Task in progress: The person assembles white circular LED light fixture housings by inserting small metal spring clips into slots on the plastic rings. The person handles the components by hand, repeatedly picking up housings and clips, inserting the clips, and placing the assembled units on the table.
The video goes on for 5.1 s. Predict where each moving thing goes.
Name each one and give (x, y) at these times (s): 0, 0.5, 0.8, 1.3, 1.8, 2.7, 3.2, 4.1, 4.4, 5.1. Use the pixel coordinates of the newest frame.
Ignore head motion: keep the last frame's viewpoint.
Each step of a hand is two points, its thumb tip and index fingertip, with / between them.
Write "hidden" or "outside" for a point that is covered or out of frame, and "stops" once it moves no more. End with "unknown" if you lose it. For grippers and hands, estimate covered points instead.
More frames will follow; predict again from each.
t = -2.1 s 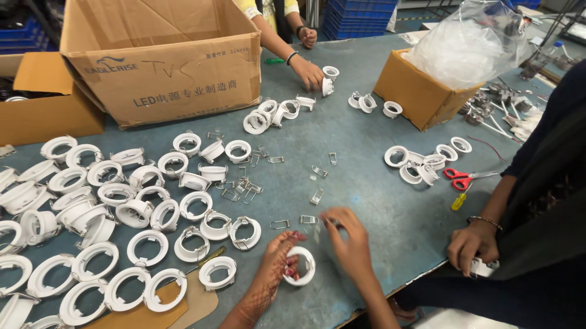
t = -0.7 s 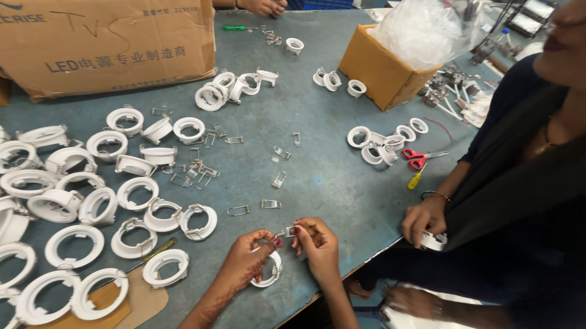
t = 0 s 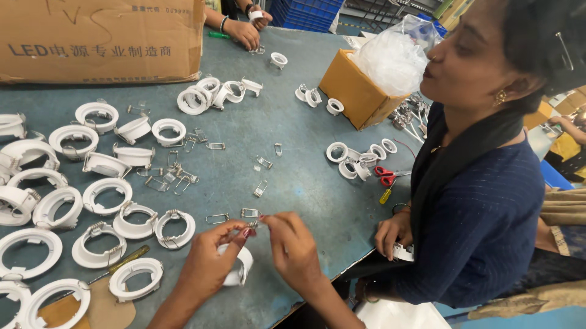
white plastic ring housing: (235, 264) (233, 264) (226, 284) (223, 264) (222, 263) (240, 295) (243, 307) (248, 296) (246, 275) (241, 273)
metal spring clip: (257, 222) (240, 221) (263, 249) (277, 252) (271, 252) (276, 259) (265, 265) (270, 260) (299, 224) (342, 230)
metal spring clip: (250, 226) (238, 223) (254, 251) (236, 226) (228, 220) (254, 225) stops
left hand: (246, 236)/(250, 232) (237, 231)/(243, 228) (246, 254)/(250, 263) (234, 232)/(239, 236) (227, 234)/(228, 232) (264, 262)/(261, 252) (267, 283)/(263, 280) (271, 264)/(270, 264) (259, 242)/(262, 243) (251, 241)/(255, 241)
right hand: (273, 232)/(264, 218) (247, 230)/(243, 219) (264, 253)/(268, 245) (285, 243)/(282, 250) (277, 249)/(275, 253) (289, 255)/(287, 246) (383, 222)/(369, 212) (282, 254)/(277, 246) (310, 221)/(307, 219) (348, 231)/(347, 223)

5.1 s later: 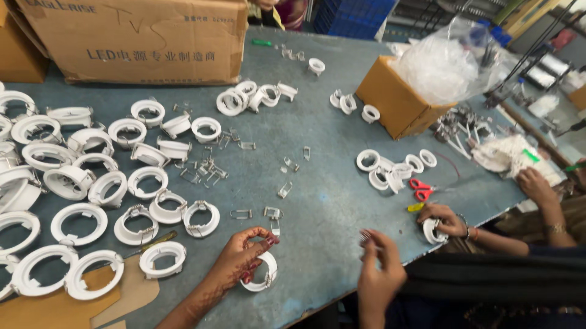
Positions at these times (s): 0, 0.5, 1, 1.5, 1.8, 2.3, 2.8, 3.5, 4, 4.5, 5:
white plastic ring housing: (258, 271) (261, 284) (263, 287) (268, 264) (263, 252) (260, 263) (262, 265) (290, 301) (346, 297) outside outside
metal spring clip: (363, 239) (382, 221) (291, 258) (355, 230) (404, 199) (313, 322) (331, 214) (365, 234) (372, 271) (335, 312) outside
left hand: (271, 240)/(275, 241) (279, 253)/(282, 255) (281, 255)/(282, 257) (269, 240)/(281, 243) (264, 229)/(274, 226) (270, 236)/(277, 236) (273, 240)/(278, 238) (300, 271)/(313, 274) (373, 275)/(368, 272) (337, 315)/(326, 306) outside/(277, 326)
right hand: (370, 240)/(370, 232) (387, 226)/(381, 226) (300, 261)/(298, 255) (366, 232)/(367, 238) (409, 203)/(413, 201) (319, 320)/(313, 316) (339, 220)/(340, 213) (371, 241)/(365, 234) (380, 282)/(377, 272) (340, 314)/(339, 309) (289, 327)/(289, 321)

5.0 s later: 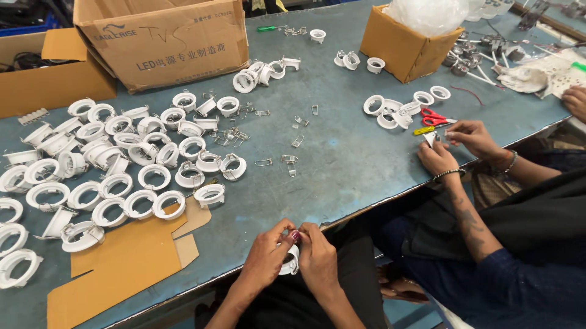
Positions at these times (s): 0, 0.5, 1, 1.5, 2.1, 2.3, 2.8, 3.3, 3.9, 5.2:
white plastic ring housing: (287, 260) (288, 258) (288, 237) (288, 224) (283, 229) (282, 226) (282, 199) (281, 195) (276, 186) (277, 207)
metal spring clip: (298, 235) (294, 233) (296, 217) (297, 206) (292, 208) (292, 206) (301, 191) (300, 180) (297, 189) (290, 222)
left hand: (296, 232)/(293, 233) (282, 227)/(290, 236) (303, 217)/(296, 221) (296, 201)/(295, 210) (290, 201)/(291, 213) (290, 199)/(289, 214) (270, 188)/(281, 181) (267, 187)/(286, 178) (270, 191)/(277, 171) (273, 187)/(287, 208)
right hand: (301, 231)/(301, 227) (306, 237)/(304, 229) (310, 222)/(305, 219) (302, 206)/(301, 202) (294, 212)/(296, 200) (297, 212)/(297, 200) (301, 198)/(301, 187) (298, 188)/(297, 179) (294, 197)/(293, 190) (297, 222)/(290, 228)

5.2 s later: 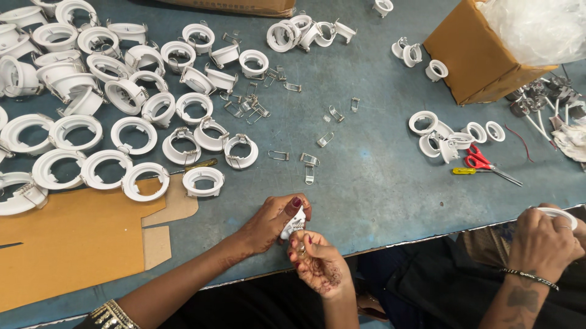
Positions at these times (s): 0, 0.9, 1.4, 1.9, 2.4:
metal spring clip: (299, 236) (309, 242) (302, 252) (305, 253) (305, 237)
left hand: (298, 199)/(302, 222) (319, 219)/(319, 222) (317, 232)/(311, 232) (322, 240)/(310, 228) (314, 218)/(310, 197)
right hand: (307, 238)/(297, 242) (314, 236)/(303, 238) (311, 243)/(296, 242) (309, 245)/(301, 239) (309, 224)/(300, 220)

